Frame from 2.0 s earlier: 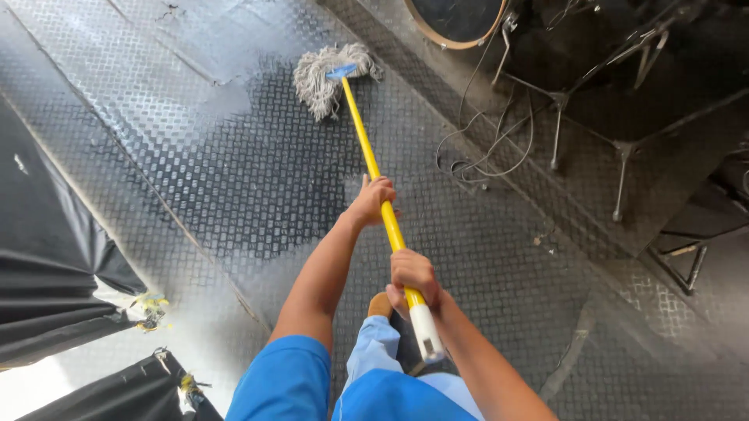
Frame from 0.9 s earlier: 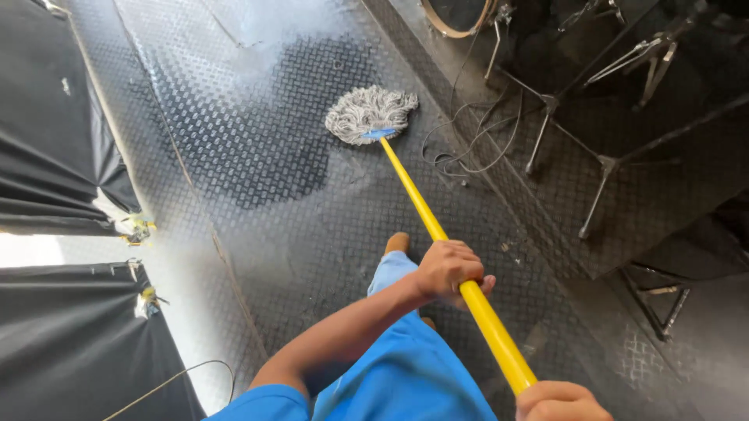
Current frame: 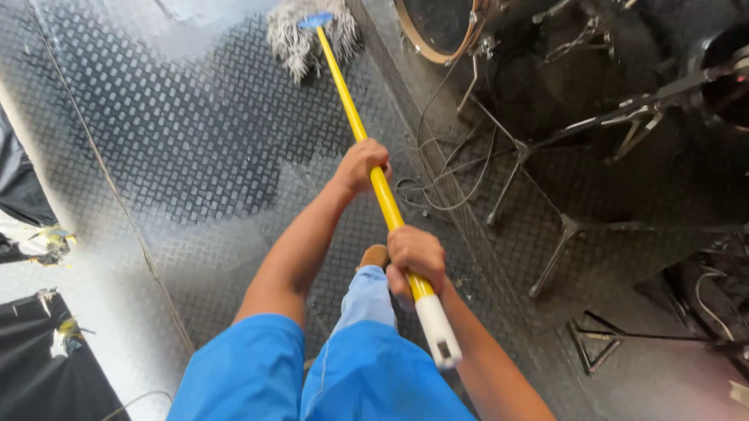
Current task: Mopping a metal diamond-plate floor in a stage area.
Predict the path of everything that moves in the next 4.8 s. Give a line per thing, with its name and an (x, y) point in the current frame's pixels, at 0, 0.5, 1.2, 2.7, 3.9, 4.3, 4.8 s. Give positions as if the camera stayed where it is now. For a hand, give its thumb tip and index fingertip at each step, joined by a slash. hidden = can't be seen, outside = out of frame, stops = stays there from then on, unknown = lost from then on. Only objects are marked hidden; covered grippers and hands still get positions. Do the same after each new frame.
string mop with yellow handle: (358, 129) (463, 261) outside (432, 147) (488, 258) (500, 244) (452, 222)
left hand: (389, 168)/(379, 170) (483, 265)/(473, 271) outside (459, 198)/(455, 204) (529, 286)/(506, 268) (509, 267)/(497, 250) (495, 284)/(478, 261)
right hand: (386, 268)/(395, 278) outside outside (529, 320)/(543, 320) outside outside (601, 405)/(590, 391)

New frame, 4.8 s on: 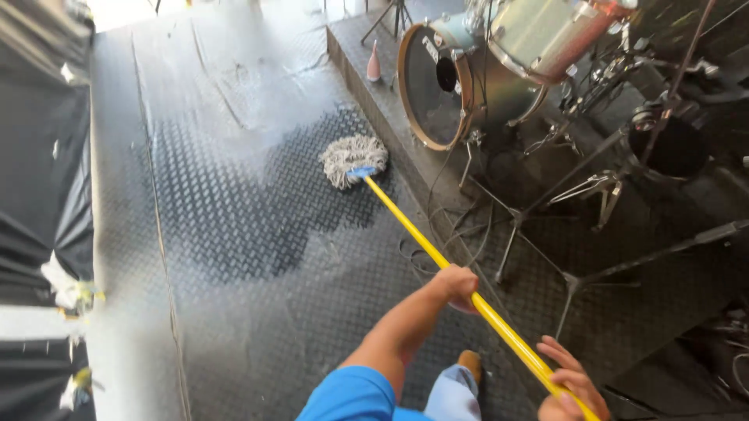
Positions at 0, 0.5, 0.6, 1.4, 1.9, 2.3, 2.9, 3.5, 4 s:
string mop with yellow handle: (429, 248) (356, 284) (342, 293) outside outside hidden outside outside outside
left hand: (477, 313)/(461, 294) (419, 332)/(407, 312) (407, 339)/(394, 317) outside outside unknown
right hand: (561, 393)/(550, 379) outside/(489, 400) outside/(472, 407) outside unknown

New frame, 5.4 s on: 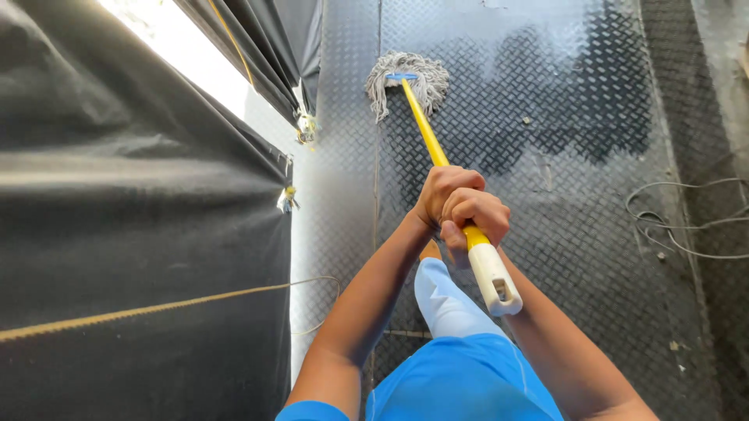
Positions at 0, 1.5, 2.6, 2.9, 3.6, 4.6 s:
string mop with yellow handle: (428, 137) (425, 132) (334, 142) (377, 97) (353, 108) (239, 323)
left hand: (477, 207)/(476, 193) (466, 185)/(451, 197) (403, 221)/(412, 217) (437, 197)/(451, 164) (418, 185)/(414, 180) outside
right hand: (432, 224)/(450, 236) (408, 215)/(427, 232) (331, 247)/(358, 262) (391, 175)/(416, 191) (365, 205)/(389, 212) outside

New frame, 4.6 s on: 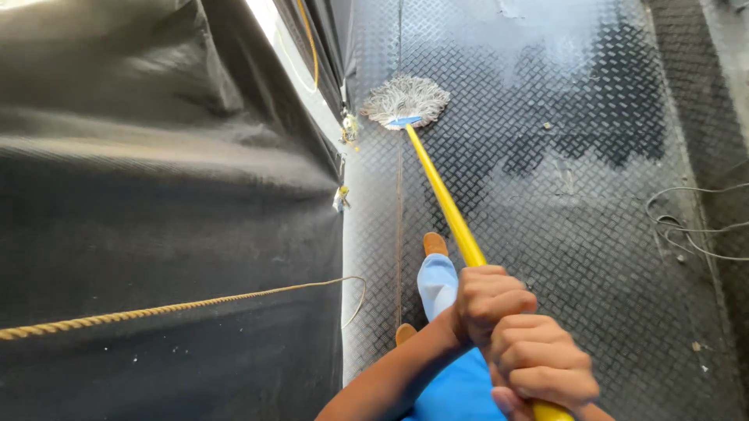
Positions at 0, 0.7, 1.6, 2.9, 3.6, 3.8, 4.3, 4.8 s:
string mop with yellow handle: (440, 191) (468, 88) outside (434, 127) (400, 337) outside outside outside
left hand: (534, 319)/(522, 315) (543, 224)/(539, 200) (542, 37)/(546, 35) (489, 199)/(482, 200) (471, 394)/(457, 384) outside outside outside
right hand: (495, 390)/(515, 392) (529, 224)/(546, 231) (545, 7)/(549, 28) (446, 228)/(460, 233) outside outside outside outside

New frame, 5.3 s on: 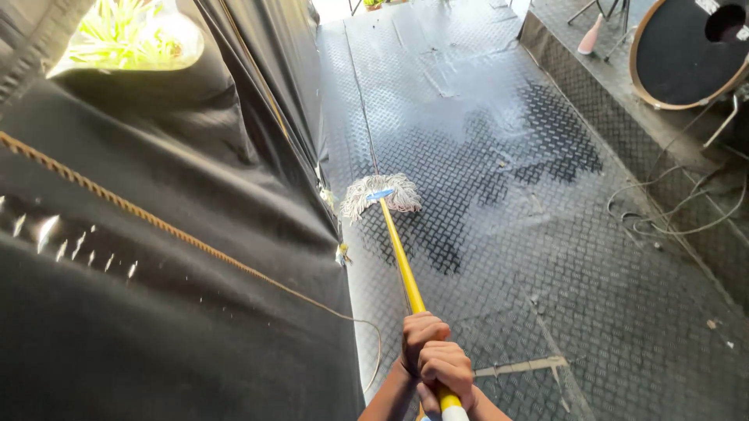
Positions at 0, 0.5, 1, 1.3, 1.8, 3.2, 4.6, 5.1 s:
string mop with yellow handle: (400, 254) (421, 255) outside outside outside (483, 222) outside outside
left hand: (455, 347)/(439, 346) (491, 324)/(479, 324) outside outside outside (570, 306)/(566, 307) outside outside
right hand: (417, 390)/(432, 387) (474, 373)/(486, 373) outside outside outside (580, 319)/(590, 326) unknown

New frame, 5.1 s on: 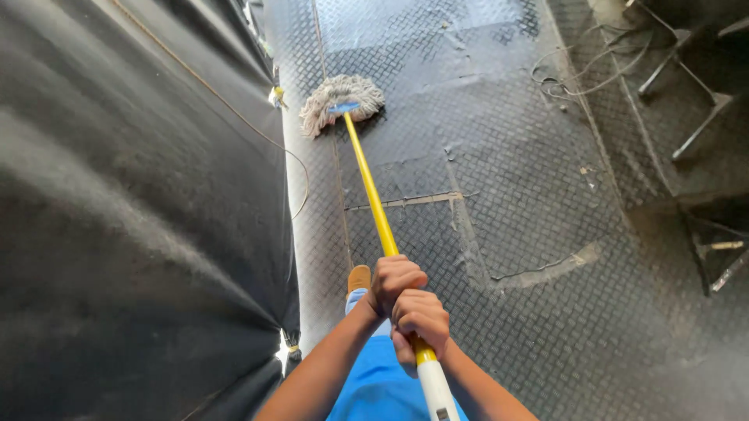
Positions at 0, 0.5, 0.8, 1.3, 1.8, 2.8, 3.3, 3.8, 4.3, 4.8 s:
string mop with yellow handle: (371, 189) (298, 113) (291, 107) (270, 245) outside (291, 201) (301, 139) (310, 193) (296, 418) (363, 362)
left hand: (426, 288)/(417, 289) (340, 196)/(356, 207) (332, 192)/(346, 202) (373, 353)/(354, 346) outside (318, 282)/(325, 284) (300, 241)/(335, 214) (346, 211)/(339, 209) (351, 358)/(354, 357) (386, 336)/(385, 342)
right hand: (393, 340)/(403, 340) (300, 229)/(316, 240) (291, 215)/(306, 230) outside outside (266, 332)/(285, 342) (274, 245)/(290, 259) (233, 357)/(258, 378) outside outside

